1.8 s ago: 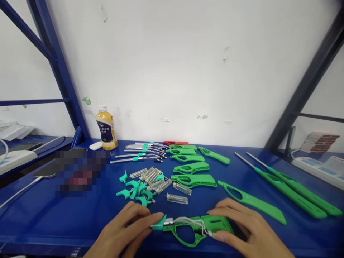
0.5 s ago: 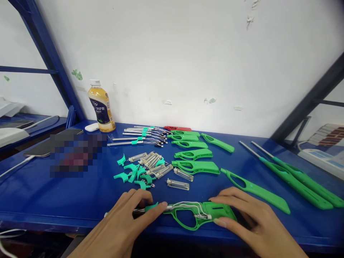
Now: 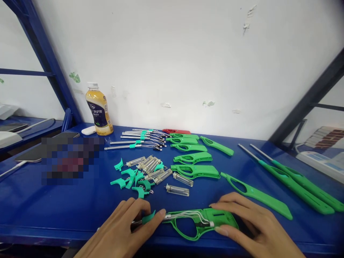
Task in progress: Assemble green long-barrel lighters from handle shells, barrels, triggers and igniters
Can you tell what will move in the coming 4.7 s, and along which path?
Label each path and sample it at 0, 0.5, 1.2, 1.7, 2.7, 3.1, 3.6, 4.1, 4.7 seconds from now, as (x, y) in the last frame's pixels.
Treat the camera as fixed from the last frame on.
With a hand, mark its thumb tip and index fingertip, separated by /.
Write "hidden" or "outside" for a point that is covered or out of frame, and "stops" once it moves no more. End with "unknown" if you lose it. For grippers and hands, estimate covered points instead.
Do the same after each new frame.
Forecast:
metal barrel with teal collar and wired igniter: (150, 217) (150, 216) (148, 221) (149, 213) (138, 213) stops
teal trigger: hidden hidden hidden hidden (134, 184) (190, 218) (195, 221) (196, 221) (195, 218)
right hand: (214, 224)/(209, 210) (215, 224)/(210, 211) (215, 224)/(210, 212) (216, 222)/(212, 209) (210, 219)/(204, 220) (210, 217)/(205, 219) (208, 222)/(208, 224) (209, 222)/(208, 228) (207, 220)/(205, 222)

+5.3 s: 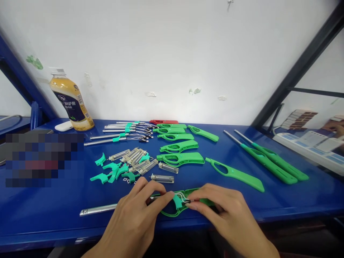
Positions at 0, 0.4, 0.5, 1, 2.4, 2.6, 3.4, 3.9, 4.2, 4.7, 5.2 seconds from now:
left hand: (149, 196)/(174, 193) (148, 197)/(173, 193) (148, 197)/(173, 194) (148, 197)/(173, 194) (151, 195)/(172, 194) (153, 195)/(172, 194) (168, 205)/(174, 197) stops
right hand: (188, 202)/(187, 204) (194, 191)/(183, 192) (190, 192)/(180, 194) (188, 189)/(180, 191) (181, 186)/(181, 187) (187, 191)/(182, 183) (192, 205)/(185, 204) (192, 202)/(186, 206) (191, 199)/(185, 203) (192, 200)/(184, 208) (190, 202)/(182, 206)

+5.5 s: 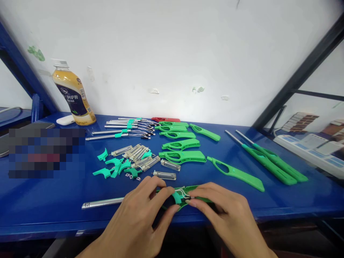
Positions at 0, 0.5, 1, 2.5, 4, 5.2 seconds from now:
metal barrel with teal collar and wired igniter: (120, 201) (120, 201) (120, 201) (120, 201) (120, 201) (130, 198)
left hand: (170, 201)/(177, 192) (169, 199)/(176, 192) (168, 198)/(174, 198) (167, 199)/(177, 196) (168, 196)/(178, 191) (144, 193)/(153, 189)
right hand: (190, 198)/(186, 199) (191, 195)/(185, 201) (187, 196)/(182, 199) (191, 200)/(180, 202) (191, 194)/(179, 197) (189, 200)/(179, 194)

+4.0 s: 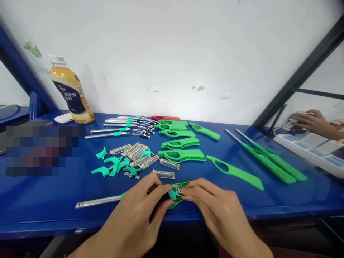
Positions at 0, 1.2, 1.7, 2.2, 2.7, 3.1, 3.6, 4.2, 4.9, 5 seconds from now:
metal barrel with teal collar and wired igniter: (121, 197) (128, 196) (131, 195) (110, 199) (117, 191) (139, 191) (137, 194) (129, 197) stops
open green handle shell: (181, 192) (180, 193) (181, 192) (182, 194) (185, 192) (187, 194) (186, 196) (182, 199) stops
left hand: (166, 195)/(177, 189) (142, 191)/(152, 188) (148, 194)/(160, 190) (168, 193)/(171, 197) (175, 186)/(175, 192) (152, 191)/(170, 186) (155, 193)/(166, 196) (133, 178)/(143, 175) (132, 172)/(139, 179) (134, 170)/(140, 178)
right hand: (190, 193)/(178, 196) (188, 198)/(178, 192) (189, 199)/(177, 193) (184, 196)/(176, 184) (186, 195)/(178, 183) (187, 199)/(180, 185) (188, 200)/(175, 189) (204, 182)/(195, 180) (165, 176)/(165, 172) (166, 175)/(165, 172)

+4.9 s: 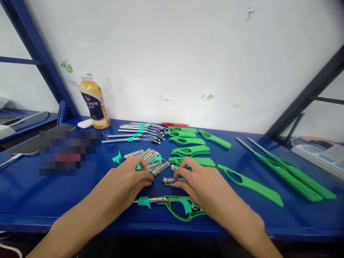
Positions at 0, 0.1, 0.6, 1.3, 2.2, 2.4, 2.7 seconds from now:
clear plastic gas tank: (174, 181) (174, 182) (196, 147) (183, 156) (179, 161) (175, 161) (177, 157)
left hand: (146, 176)/(152, 184) (148, 175)/(153, 183) (162, 139)/(167, 142) (168, 143)/(167, 150) (178, 146)/(146, 161) (172, 144)/(144, 162) (171, 140)/(156, 146)
right hand: (176, 183)/(176, 179) (178, 182)/(177, 179) (190, 150)/(184, 147) (182, 161)/(170, 155) (194, 160)/(163, 147) (198, 161)/(162, 147) (191, 161)/(169, 151)

